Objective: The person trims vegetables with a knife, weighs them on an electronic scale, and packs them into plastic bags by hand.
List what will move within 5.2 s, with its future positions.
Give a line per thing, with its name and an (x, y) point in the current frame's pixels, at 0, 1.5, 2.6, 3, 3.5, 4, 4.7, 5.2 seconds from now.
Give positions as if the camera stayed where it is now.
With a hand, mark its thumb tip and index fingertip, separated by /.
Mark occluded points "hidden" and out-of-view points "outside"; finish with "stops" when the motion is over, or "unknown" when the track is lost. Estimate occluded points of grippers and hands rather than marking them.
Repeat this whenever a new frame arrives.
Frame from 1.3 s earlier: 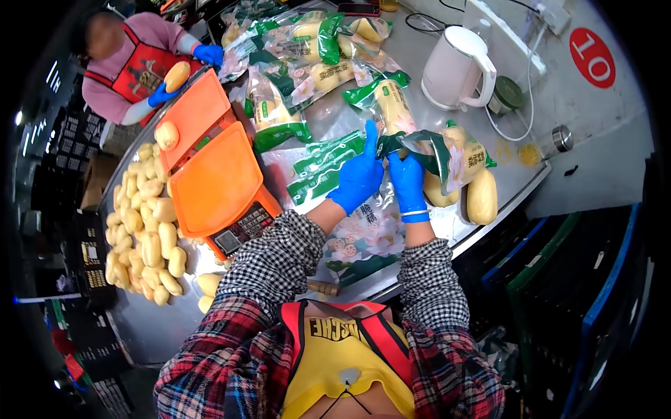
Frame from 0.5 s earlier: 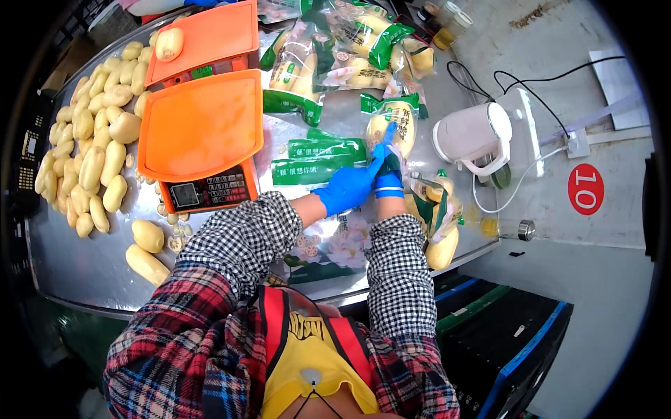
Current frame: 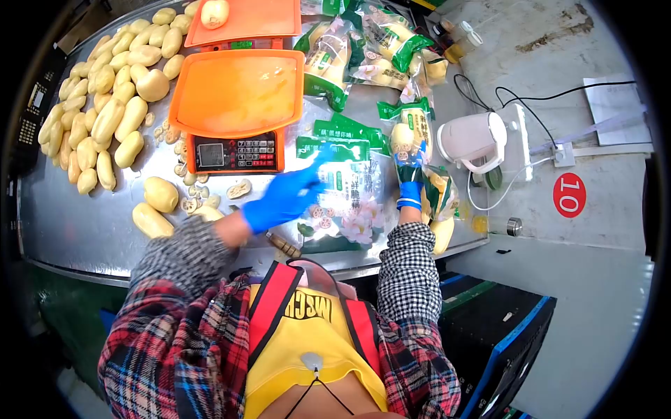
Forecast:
filled green and clear plastic bag: (409, 131) (404, 150) stops
thick peeled lotus root: (209, 215) (181, 214) (297, 247) (314, 252) (289, 259) (305, 249) (378, 252) (369, 241)
left hand: (319, 191)/(327, 153) (126, 199)/(117, 185) (263, 249)/(260, 223) (289, 257)/(289, 227) (282, 224)/(296, 207) (292, 191)/(300, 210) (334, 243)/(334, 231) (359, 247)/(361, 241)
right hand: (405, 166)/(411, 158) (206, 220)/(217, 200) (332, 231)/(307, 209) (343, 235)/(321, 215) (304, 235)/(280, 228) (335, 246)/(321, 225) (386, 256)/(377, 237) (376, 245)/(370, 228)

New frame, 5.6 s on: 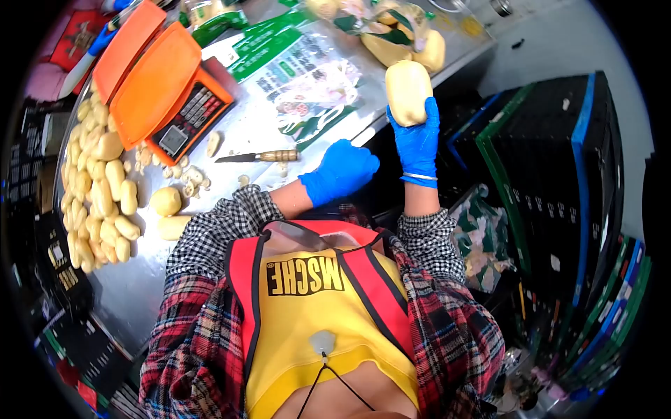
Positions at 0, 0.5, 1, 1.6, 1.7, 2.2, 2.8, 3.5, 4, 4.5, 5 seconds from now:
thick peeled lotus root: (408, 92) (442, 121) (361, 89) (341, 109) (347, 103) (318, 123) (220, 78) (148, 88) (159, 68) (150, 75) (139, 84)
green and clear printed plastic bag: (297, 84) (297, 84) (288, 74) (289, 64) (287, 69) (282, 61) (197, 66) (138, 96) (147, 90) (164, 79) (147, 97)
left hand: (370, 169)/(373, 164) (359, 142)/(377, 104) (319, 125)/(317, 117) (305, 93)/(302, 100) (309, 105)/(305, 108) (322, 108)/(321, 101) (256, 112)/(251, 105) (167, 141)/(129, 142) (162, 149)/(130, 133) (125, 217)/(105, 220) (106, 212)/(122, 192)
right hand: (431, 101)/(414, 88) (459, 131)/(442, 117) (373, 102)/(361, 87) (349, 125)/(349, 102) (353, 121)/(351, 98) (320, 140)/(330, 110) (256, 91)/(246, 88) (166, 99)/(163, 98) (178, 83)/(177, 75) (190, 97)/(186, 87) (194, 168)/(185, 159)

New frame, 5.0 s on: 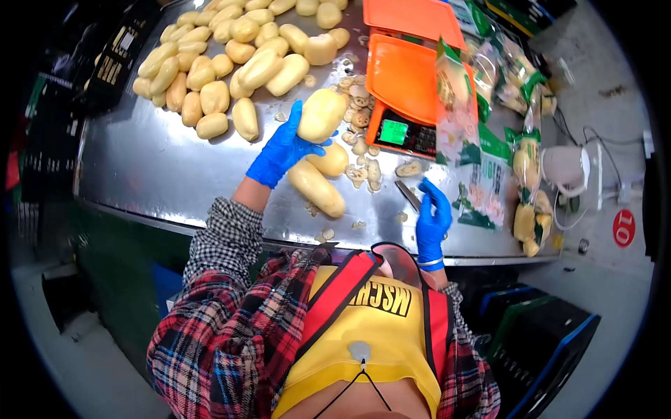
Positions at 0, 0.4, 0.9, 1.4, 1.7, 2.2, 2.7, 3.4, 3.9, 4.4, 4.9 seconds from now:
stubby peeled lotus root: (321, 115) (382, 147) (386, 192) (380, 210) (383, 213) (389, 217) (393, 221) stops
round peeled lotus root: (329, 159) (329, 159) (329, 159) (329, 159) (323, 152) (356, 190) (357, 204) stops
tapered peeled lotus root: (245, 118) (245, 118) (245, 118) (245, 118) (245, 118) (245, 118) (366, 179) (428, 206) (410, 196) (437, 204) (437, 204)
small oval peeled lotus root: (212, 126) (212, 126) (212, 126) (212, 126) (212, 126) (212, 126) (212, 126) (212, 126) (212, 124) (384, 169) (420, 193)
left hand: (298, 105)/(326, 111) (361, 126)/(393, 148) (371, 198)/(372, 202) (255, 130)/(238, 125) (244, 123)/(227, 117) (239, 126)/(217, 116) (358, 173)/(365, 157) (320, 123)/(292, 93) (223, 133)/(204, 120) (371, 162)/(381, 155) (328, 130)/(322, 132)
right hand: (426, 195)/(428, 182) (399, 186)/(417, 159) (384, 202)/(397, 181) (374, 217)/(381, 191) (326, 171)/(329, 138) (353, 204)/(356, 172) (391, 211)/(397, 171) (431, 213)/(440, 201) (423, 194)/(430, 187) (375, 195)/(397, 154) (443, 194)/(416, 184)

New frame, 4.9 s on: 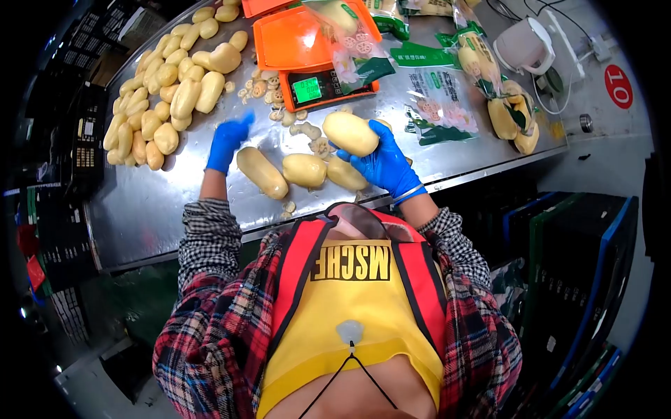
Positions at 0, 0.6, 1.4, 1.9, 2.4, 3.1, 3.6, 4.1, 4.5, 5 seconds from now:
green and clear printed plastic bag: (351, 40) (351, 40) (351, 40) (351, 40) (351, 40) (351, 40) (351, 40) (371, 23) (350, 9) (365, 22)
small oval peeled lotus root: (350, 133) (388, 115) (323, 42) (315, 46) (315, 46) (298, 98) (305, 118) (311, 134) (315, 145) (315, 145)
plump peeled lotus root: (166, 138) (166, 138) (166, 138) (166, 138) (167, 134) (200, 165) (320, 134) (404, 104) (379, 71) (395, 70)
left hand: (243, 118)/(242, 122) (277, 128)/(262, 106) (228, 156)/(205, 150) (176, 153)/(147, 155) (173, 135)/(139, 133) (171, 182)/(185, 160) (291, 102)/(296, 129) (394, 73)/(381, 21) (351, 52)/(362, 18) (386, 67)/(396, 44)
right hand: (374, 123)/(343, 126) (410, 114)/(379, 110) (329, 32)/(327, 39) (365, 21)/(376, 1) (344, 33)/(353, 3) (311, 107)/(278, 81) (320, 135)/(317, 112) (425, 102)/(419, 93) (394, 78)/(396, 67) (394, 66)/(402, 56)

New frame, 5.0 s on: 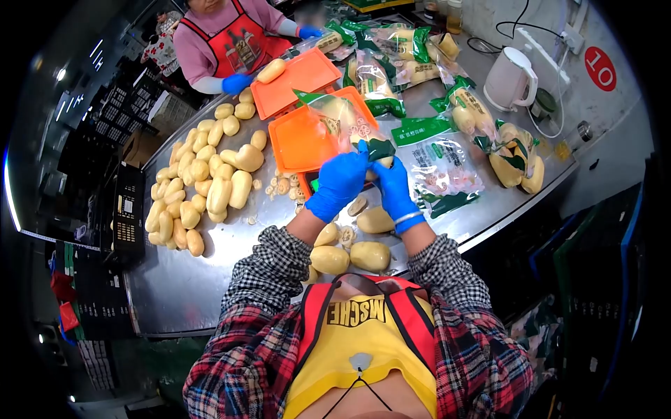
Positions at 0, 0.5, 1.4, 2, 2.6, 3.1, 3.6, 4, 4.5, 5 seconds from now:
green and clear printed plastic bag: (346, 124) (325, 132) (289, 138) (368, 225) (545, 277) outside (504, 406) hidden hidden hidden
plump peeled lotus root: (380, 159) (328, 137) hidden hidden hidden hidden hidden hidden hidden hidden
long peeled lotus root: (166, 226) (166, 226) (166, 226) (166, 226) (166, 226) (166, 226) (166, 226) (166, 226) (166, 226) (145, 213)
left hand: (362, 165)/(365, 144) (342, 177)/(342, 158) (315, 170)/(312, 167) (364, 171)/(361, 161) (324, 227)/(328, 225) (391, 218)/(393, 214) (429, 232)/(434, 221) (412, 228)/(412, 214) (245, 237)/(235, 228) (147, 222)/(131, 224)
right hand: (369, 161)/(377, 149) (338, 157)/(337, 148) (326, 177)/(322, 158) (376, 197)/(380, 178) (569, 276)/(570, 273) outside (499, 415)/(500, 417) (547, 329)/(549, 326) (412, 220)/(409, 216) (304, 238)/(302, 232)

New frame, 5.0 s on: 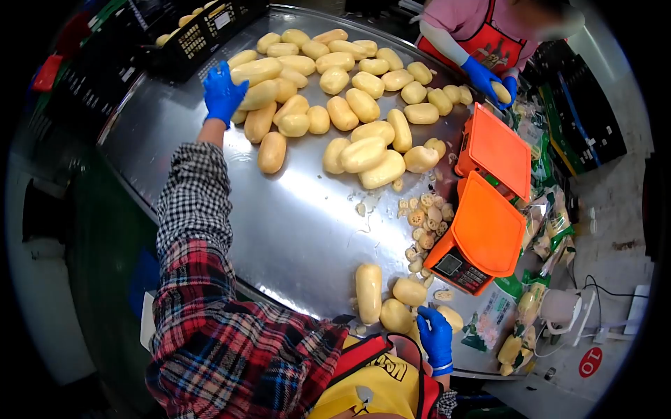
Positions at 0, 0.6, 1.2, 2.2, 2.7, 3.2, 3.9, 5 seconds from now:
long peeled lotus root: (255, 72) (286, 70) (488, 314) (499, 381) (510, 374) (502, 373) (524, 294) (514, 261)
green and clear printed plastic bag: (493, 314) (493, 314) (493, 314) (500, 316) (498, 309) (518, 330) (509, 286) (501, 259)
left hand: (246, 85)/(225, 64) (270, 69)/(267, 76) (450, 292)/(448, 282) (470, 349)/(477, 340) (476, 337)/(474, 334) (499, 356)/(502, 357) (495, 342)/(508, 329) (412, 280)/(417, 267)
right hand: (419, 319)/(422, 311) (398, 288)/(401, 278) (464, 308)/(471, 285) (489, 381)/(489, 368) (489, 370)/(500, 357) (490, 365)/(494, 356) (500, 298)/(504, 289) (499, 269)/(507, 260)

